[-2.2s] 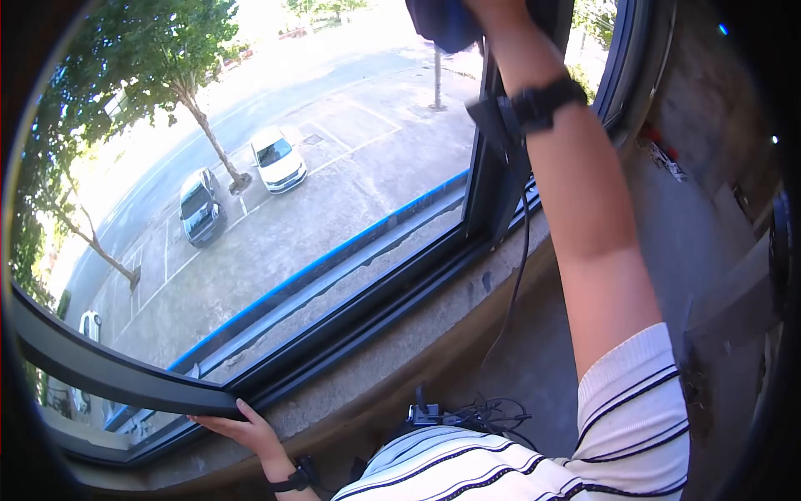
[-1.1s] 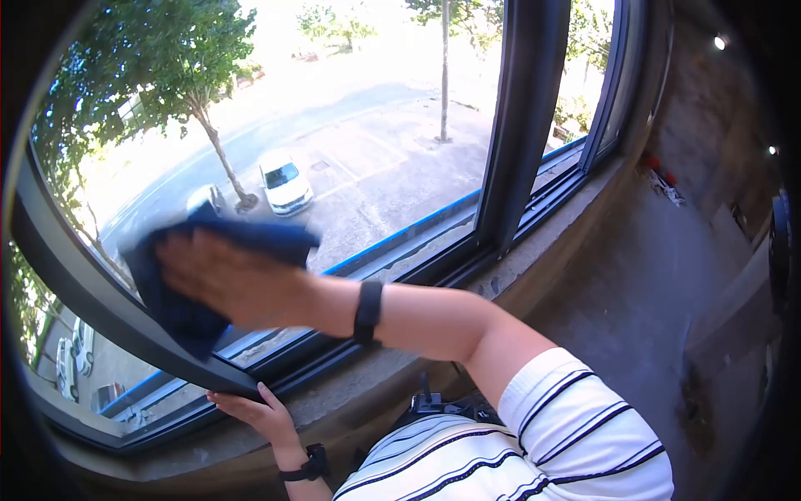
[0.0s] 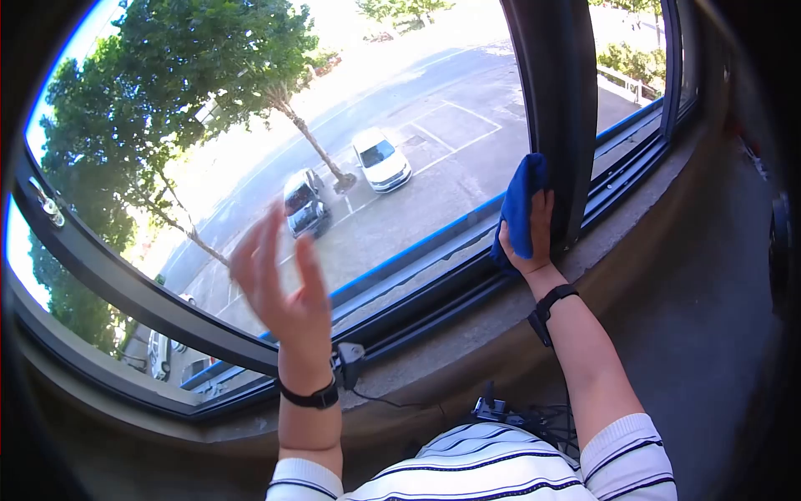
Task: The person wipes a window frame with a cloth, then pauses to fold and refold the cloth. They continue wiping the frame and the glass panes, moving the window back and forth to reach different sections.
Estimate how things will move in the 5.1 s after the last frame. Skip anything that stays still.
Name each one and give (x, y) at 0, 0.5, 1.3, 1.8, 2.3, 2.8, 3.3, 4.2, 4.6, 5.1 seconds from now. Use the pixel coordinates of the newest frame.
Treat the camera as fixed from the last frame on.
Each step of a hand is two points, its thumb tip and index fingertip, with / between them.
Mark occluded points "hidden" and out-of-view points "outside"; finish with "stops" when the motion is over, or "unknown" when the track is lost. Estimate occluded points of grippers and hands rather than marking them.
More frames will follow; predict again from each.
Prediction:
left hand: (305, 239)/(275, 204) (390, 154)/(398, 97) (391, 153)/(394, 108) (389, 97)/(361, 101) (392, 98)/(361, 105) (396, 104)/(366, 113) (389, 104)/(373, 136) (389, 102)/(380, 145) (378, 120)/(368, 163) (269, 356)/(222, 373)

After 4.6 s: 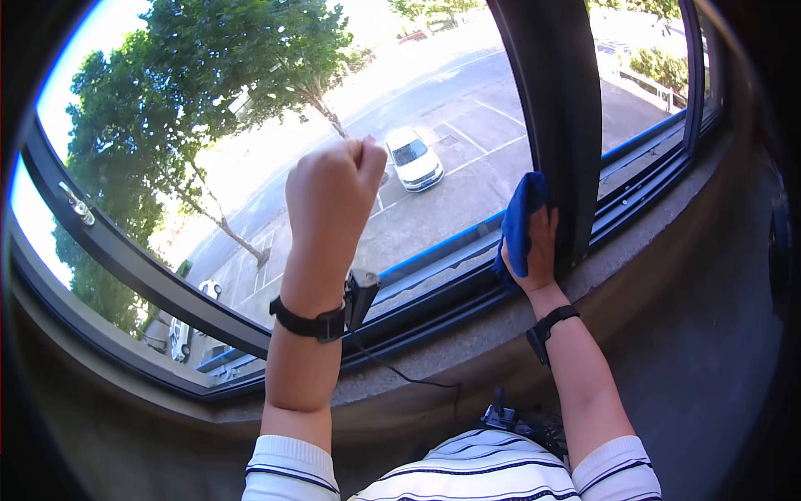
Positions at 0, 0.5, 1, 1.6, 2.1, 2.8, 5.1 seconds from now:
blue cleaning cloth: (519, 225) (524, 223) (326, 314) (146, 172) (306, 297) (275, 52) (453, 50)
left hand: (368, 144)/(362, 182) (277, 346)/(233, 359) (284, 344)/(240, 357) (287, 346)/(242, 356) (287, 348)/(242, 356) (291, 344)/(244, 355) (306, 355)/(265, 362)
right hand: (506, 237)/(517, 204) (508, 237)/(515, 206) (344, 325)/(303, 325) (106, 167)/(81, 153) (321, 307)/(289, 311) (207, 33)/(162, 13) outside

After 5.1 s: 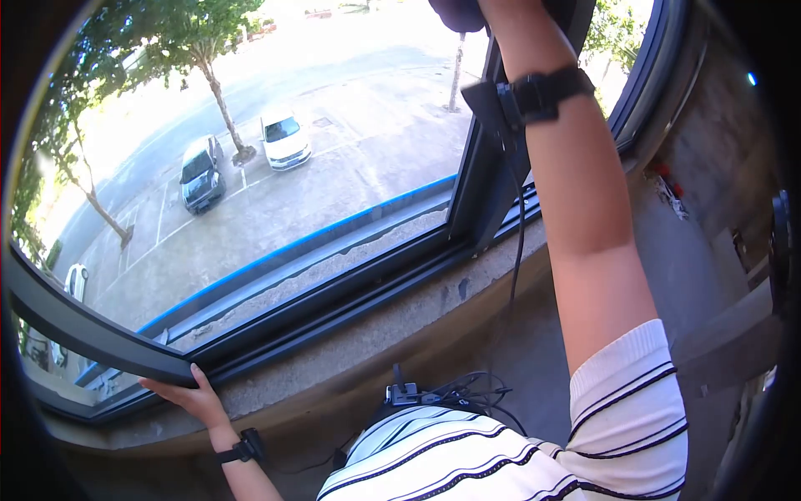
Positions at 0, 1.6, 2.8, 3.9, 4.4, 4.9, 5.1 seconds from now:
blue cleaning cloth: (457, 13) (482, 110) (328, 278) (301, 46) (272, 267) hidden hidden

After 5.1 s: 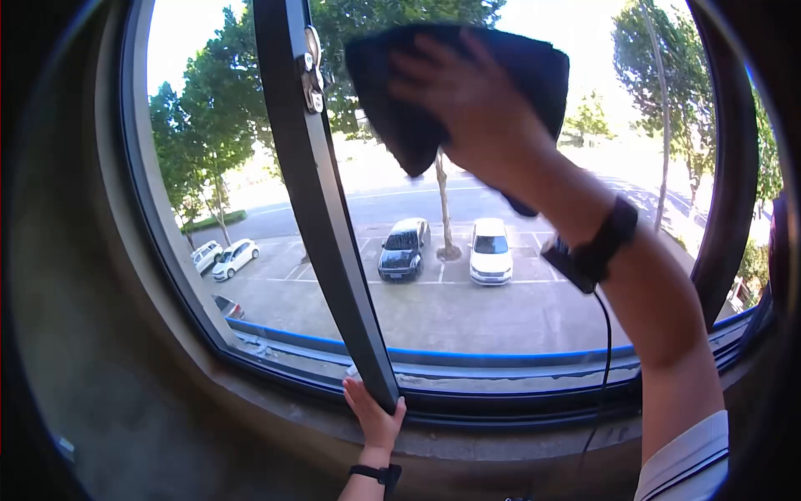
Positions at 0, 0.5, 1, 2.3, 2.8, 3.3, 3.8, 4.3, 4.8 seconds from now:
blue cleaning cloth: (453, 98) (427, 243) outside outside outside (681, 26) (482, 75) (702, 84) (650, 315)
right hand: (442, 118)/(400, 88) (434, 271)/(386, 257) outside (378, 6)/(325, 7) outside (666, 2)/outside (469, 112)/(426, 68) (690, 84)/(691, 46) (650, 343)/(638, 325)

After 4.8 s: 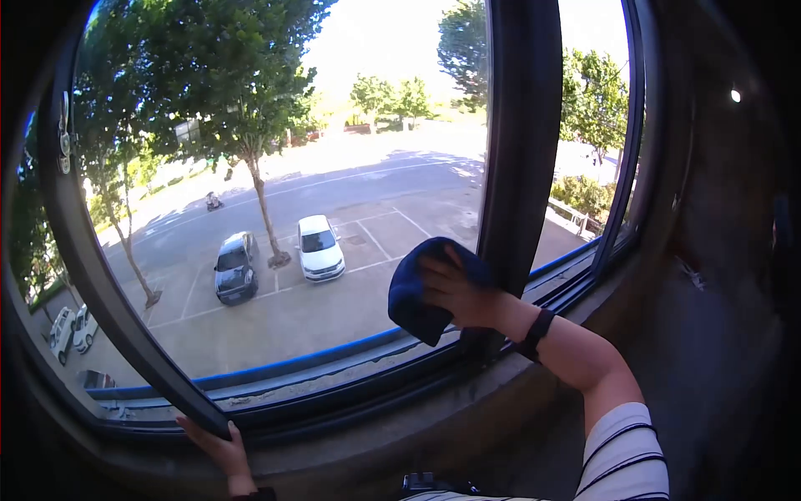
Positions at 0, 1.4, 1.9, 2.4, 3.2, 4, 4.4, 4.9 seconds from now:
blue cleaning cloth: (432, 286) hidden (389, 343) (437, 378) (467, 372) (466, 366) (466, 369) (478, 369)
dark-framed sliding window pane with latch: (275, 125) (275, 125) (275, 125) (275, 125) (275, 125) (231, 222) (210, 236) (205, 235)

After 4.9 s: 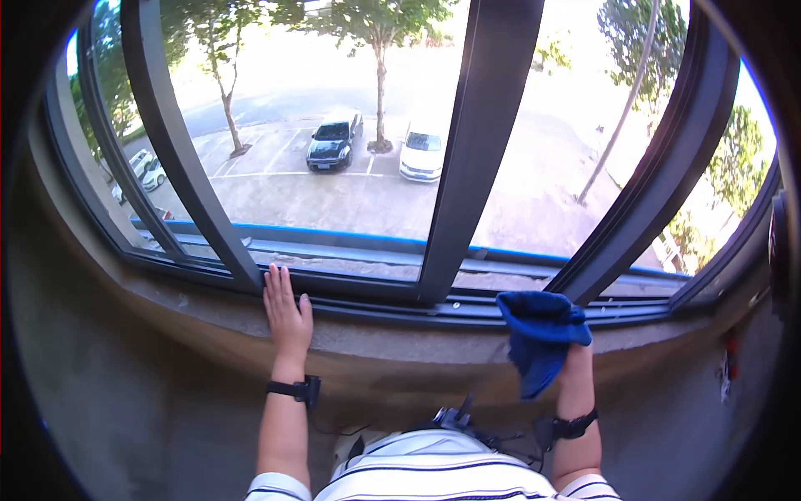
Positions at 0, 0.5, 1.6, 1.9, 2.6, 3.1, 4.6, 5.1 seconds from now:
blue cleaning cloth: (541, 333) (514, 289) (403, 108) (367, 45) (379, 38) (385, 202) (300, 57) (264, 215)
right hand: (554, 318)/(540, 302) (531, 267)/(506, 259) (458, 88)/(427, 93) (449, 32)/(408, 33) (476, 20)/(429, 16) (437, 158)/(406, 160) (333, 41)/(286, 69) (246, 179)/(239, 219)

